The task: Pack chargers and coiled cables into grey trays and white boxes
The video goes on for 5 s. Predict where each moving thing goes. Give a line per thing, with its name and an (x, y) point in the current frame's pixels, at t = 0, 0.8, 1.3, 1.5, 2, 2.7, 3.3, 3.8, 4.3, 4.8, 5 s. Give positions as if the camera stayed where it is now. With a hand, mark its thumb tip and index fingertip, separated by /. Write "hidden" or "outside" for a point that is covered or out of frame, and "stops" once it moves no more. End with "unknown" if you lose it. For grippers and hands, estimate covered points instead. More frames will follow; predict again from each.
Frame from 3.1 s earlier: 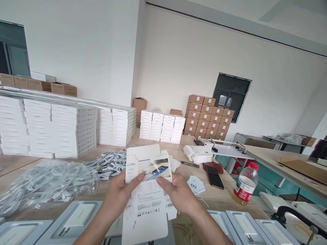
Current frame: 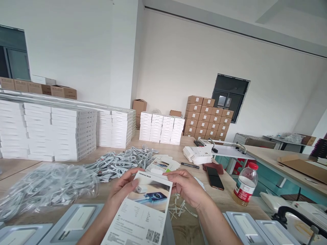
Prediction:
white printed charger box: (141, 211) (151, 216) (144, 198) (149, 181) (150, 180) (149, 178) (152, 175) (152, 174) (152, 173) (149, 171) (142, 166)
grey tray with charger and cable: (226, 225) (226, 225) (226, 225) (226, 225) (226, 225) (226, 225) (226, 225) outside (178, 177) (166, 164) (163, 158)
small white paper leaflet: hidden hidden (192, 186) (192, 186) (192, 185) (186, 171) hidden hidden hidden hidden hidden
left hand: (141, 177)/(143, 168) (144, 190)/(147, 177) (137, 169)/(133, 167) (135, 170)/(129, 171) (134, 174)/(133, 174) (134, 174)/(134, 175) (136, 175)/(138, 172) unknown
right hand: (167, 176)/(163, 176) (162, 180)/(162, 185) (184, 168)/(182, 168) (193, 190)/(190, 181) (198, 187)/(196, 191) (197, 172)/(195, 170) (231, 236)/(205, 200) outside/(208, 206) (192, 171)/(198, 160) (175, 164)/(183, 155) (176, 160)/(178, 150)

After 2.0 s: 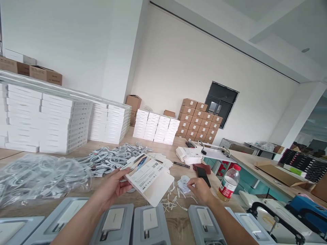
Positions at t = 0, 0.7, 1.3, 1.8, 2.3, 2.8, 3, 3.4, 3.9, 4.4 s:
white printed charger box: (147, 176) (146, 174) (150, 171) (150, 170) (150, 169) (147, 168) (140, 163) (144, 166) (141, 165) (141, 164)
grey tray with charger and cable: (205, 225) (205, 225) (205, 225) (203, 233) (183, 171) (172, 161) (168, 155) (176, 156) stops
small white paper leaflet: (184, 182) (184, 168) hidden hidden hidden hidden hidden hidden hidden hidden
right hand: (189, 185)/(187, 188) (192, 170)/(190, 169) (216, 226)/(196, 196) outside/(197, 202) (186, 170)/(191, 160) (172, 162)/(178, 155) (173, 158)/(175, 150) (180, 155)/(178, 151) stops

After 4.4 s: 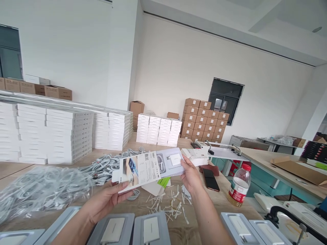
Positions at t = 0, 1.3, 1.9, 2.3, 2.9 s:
white printed charger box: (140, 170) (148, 199) (133, 212) (135, 217) (136, 219)
left hand: (131, 184)/(131, 172) (137, 176)/(134, 166) (134, 179)/(136, 176) (138, 184)/(142, 180) (141, 186)/(142, 175)
right hand: (179, 159)/(179, 154) (160, 169)/(163, 165) (156, 175)/(156, 168) (158, 176)/(159, 180) (151, 187)/(155, 187)

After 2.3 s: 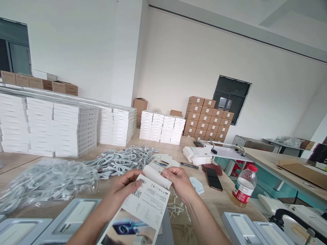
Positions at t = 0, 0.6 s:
right hand: (162, 172)/(163, 177) (155, 183)/(159, 183)

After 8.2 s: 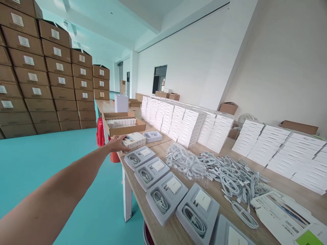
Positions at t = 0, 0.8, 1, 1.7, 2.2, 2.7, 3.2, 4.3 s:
white printed charger box: (134, 139) (162, 123) (280, 214) hidden hidden hidden hidden hidden
white printed charger box: (135, 146) (161, 134) outside hidden hidden hidden hidden outside
left hand: (130, 149)/(126, 136) (152, 138)/(154, 115) (236, 236)/(247, 166) unknown

